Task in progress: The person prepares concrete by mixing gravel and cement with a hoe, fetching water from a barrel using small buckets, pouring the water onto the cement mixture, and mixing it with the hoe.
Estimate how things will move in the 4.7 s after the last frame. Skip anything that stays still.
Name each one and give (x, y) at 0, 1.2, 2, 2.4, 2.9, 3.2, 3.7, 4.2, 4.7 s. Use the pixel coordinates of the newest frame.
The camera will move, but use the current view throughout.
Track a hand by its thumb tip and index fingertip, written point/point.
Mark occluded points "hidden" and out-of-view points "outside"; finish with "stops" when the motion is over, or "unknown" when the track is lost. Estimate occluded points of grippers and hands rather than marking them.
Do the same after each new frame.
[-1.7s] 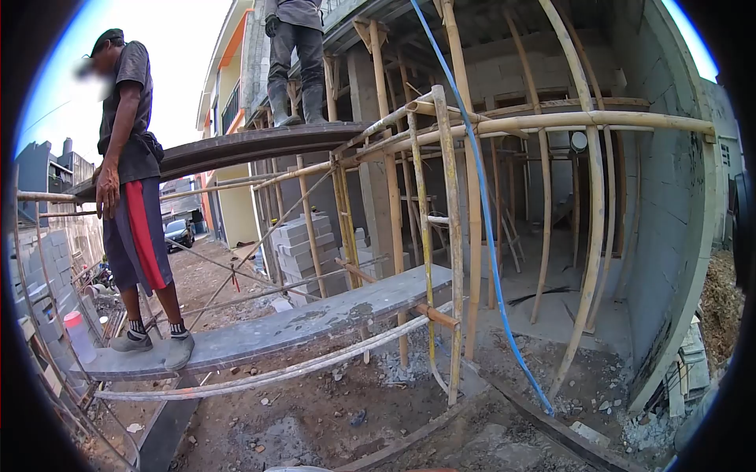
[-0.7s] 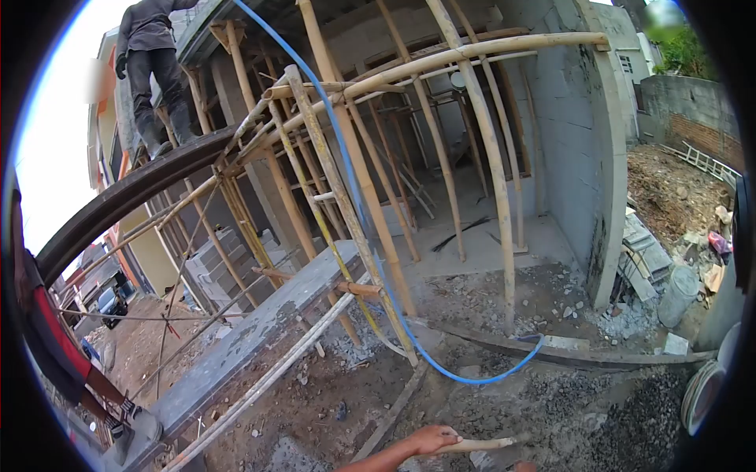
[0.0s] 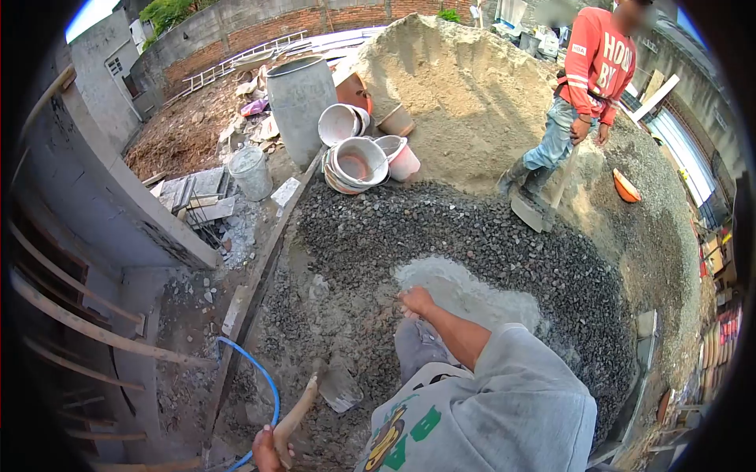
wooden-handled hoe with cement-coated blade: (302, 406) (289, 412) (303, 432) (311, 437) (317, 438) (316, 437) (315, 435) (313, 433) (316, 426)
left hand: (269, 429)/(280, 432) (264, 413)/(274, 419) (287, 433)/(287, 431) (298, 444)/(299, 441) (306, 449)/(304, 444) (311, 450)/(308, 444) (312, 453)/(308, 445) (315, 454)/(311, 450) (333, 457)/(317, 452)
right hand: (400, 297)/(405, 305) (234, 362)/(229, 359) unknown

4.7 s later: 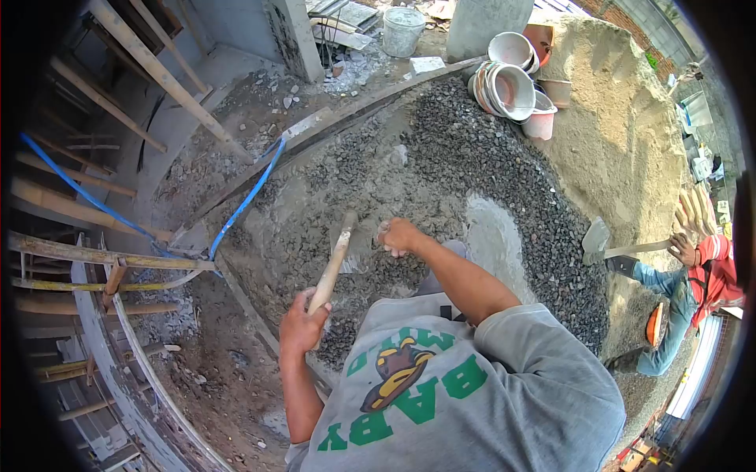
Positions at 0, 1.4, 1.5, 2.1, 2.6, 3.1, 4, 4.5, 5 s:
wooden-handled hoe with cement-coated blade: (334, 264) (332, 230) (333, 224) (339, 231) (335, 249) (360, 283) (377, 188) (410, 251) (394, 148)
left hand: (326, 306)/(311, 290) (314, 266)/(315, 249) (315, 263)/(316, 246) (320, 266)/(324, 247) (333, 314)/(325, 292) (391, 386)/(375, 382) (406, 228)/(408, 238) (426, 333)/(424, 345) (412, 233)/(410, 239)
right hand: (383, 238)/(384, 240) (483, 220)/(482, 223) (479, 226)/(478, 228) (499, 254)/(498, 256) (404, 187)/(408, 192) (349, 282)/(352, 285) (369, 185)/(371, 188) (401, 250)/(402, 253) (383, 144)/(385, 146)

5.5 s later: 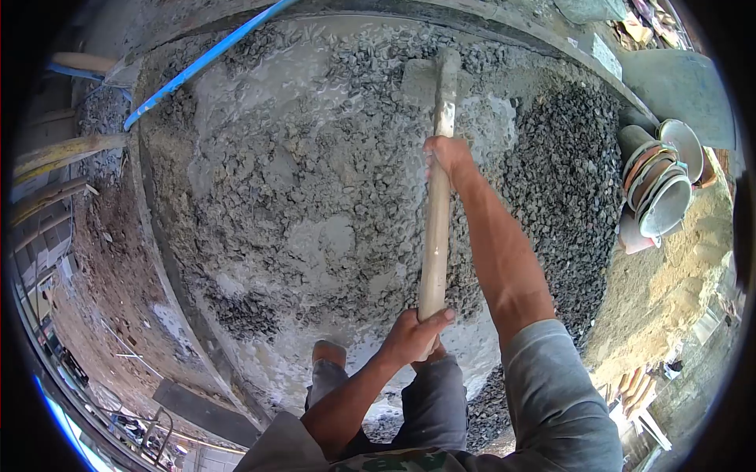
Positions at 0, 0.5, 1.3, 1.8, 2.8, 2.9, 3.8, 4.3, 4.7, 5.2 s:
wooden-handled hoe with cement-coated blade: (441, 171) (406, 241) (534, 183) (409, 193) (401, 378) (447, 358) (377, 219) (349, 288) (350, 276) (346, 345)
left hand: (448, 310)/(440, 331) (378, 377)/(374, 385) (423, 351)/(411, 345) (411, 327)/(408, 343) outside/(302, 459) (326, 460)/(322, 442) (361, 345)/(364, 357) (316, 413)/(317, 418) (313, 375)/(326, 383) (310, 456)/(306, 441)
right hand: (426, 145)/(427, 149) (400, 206)/(400, 211) (531, 146)/(525, 152) (402, 170)/(407, 174) (379, 379)/(381, 375) (422, 361)/(424, 354) (376, 194)/(379, 196) (355, 254)/(359, 256) (364, 219)/(368, 217) (368, 273)/(369, 276)

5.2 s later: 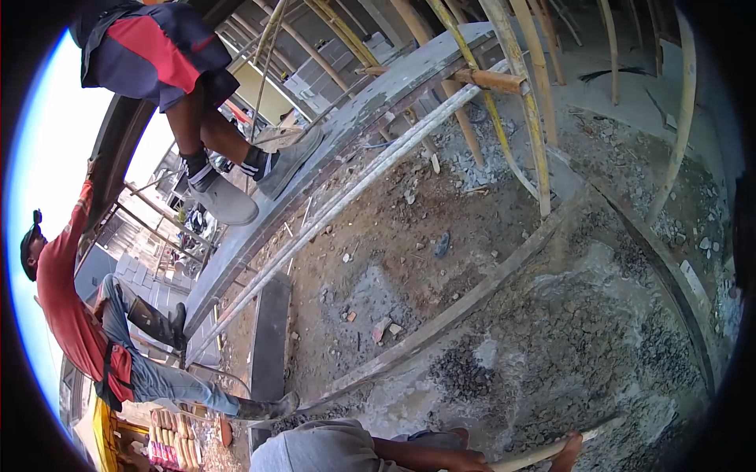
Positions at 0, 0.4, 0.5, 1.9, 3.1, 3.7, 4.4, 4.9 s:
wooden-handled hoe with cement-coated blade: (558, 447) outside outside (577, 445) (560, 463) hidden outside hidden
left hand: outside/(474, 470) outside/(417, 470) outside/(410, 464) (451, 459)/(441, 450) (439, 471)/(431, 458) outside outside outside
right hand: (576, 431)/(573, 433) (542, 461)/(539, 461) (539, 466)/(537, 466) (580, 433)/(579, 436) (563, 455)/(560, 456) unknown

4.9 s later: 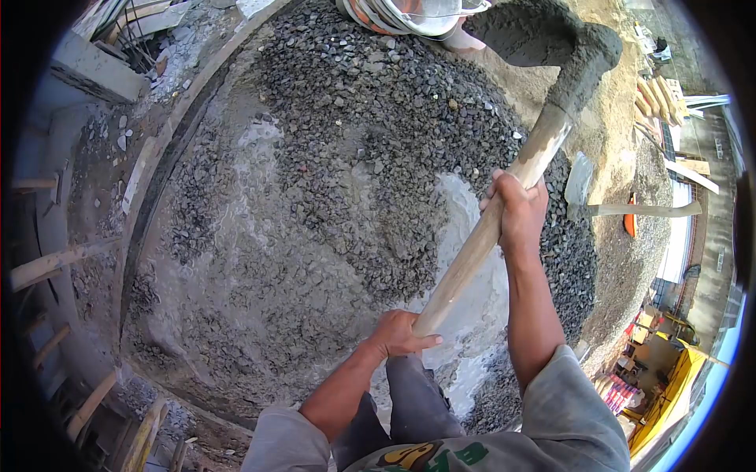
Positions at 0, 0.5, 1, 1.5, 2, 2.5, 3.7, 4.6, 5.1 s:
wooden-handled hoe with cement-coated blade: (510, 191) (396, 230) (437, 315) (460, 161) (391, 254) (499, 258) (490, 256) (487, 287) (435, 296)
left hand: (436, 341)/(420, 330) (396, 348)/(393, 360) (399, 436)/(386, 441) (403, 300)/(388, 303) (383, 384)/(372, 394) (414, 400)/(400, 395) (107, 359)/(124, 368) (79, 163)/(83, 177) (182, 31)/(172, 54)
right hand: (493, 175)/(500, 174) (389, 221)/(396, 221) (427, 315)/(432, 312) (446, 155)/(453, 154) (379, 253)/(380, 254) (495, 251)/(492, 254) (504, 300)/(508, 270) (485, 333)/(497, 331) (422, 362)/(428, 370)

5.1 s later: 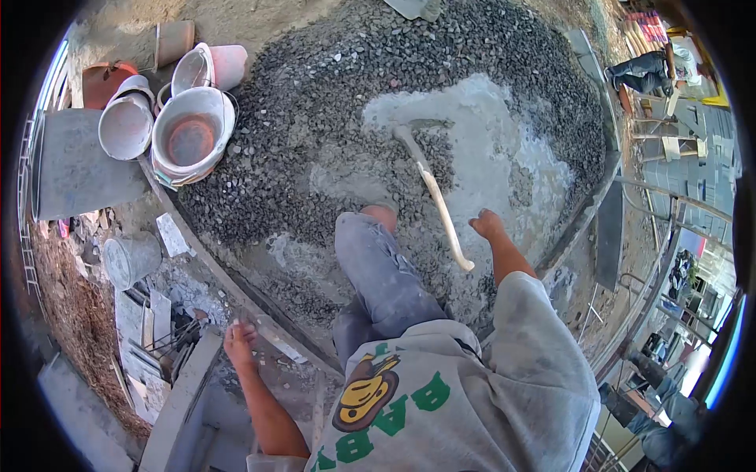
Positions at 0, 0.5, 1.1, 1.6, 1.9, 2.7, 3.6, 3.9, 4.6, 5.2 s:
wooden-handled hoe with cement-coated blade: (432, 189) (423, 173) (458, 152) (514, 172) (542, 62) outside outside stops
left hand: (238, 320)/(247, 324) (302, 241)/(303, 248) (299, 154)/(300, 165) (344, 135)/(343, 146) (334, 135)/(333, 148) (314, 125)/(316, 143) (222, 237)/(232, 246) (187, 306)/(196, 307) (194, 330)/(203, 333) (153, 291)/(161, 294)
right hand: (469, 224)/(481, 218) (436, 241)/(450, 237) (475, 196)/(479, 195) (501, 248)/(501, 250) (541, 112)/(542, 122) (569, 7)/(584, 4) (328, 105)/(334, 98) (230, 156)/(241, 145) (224, 122)/(245, 97) (172, 105)/(176, 111)

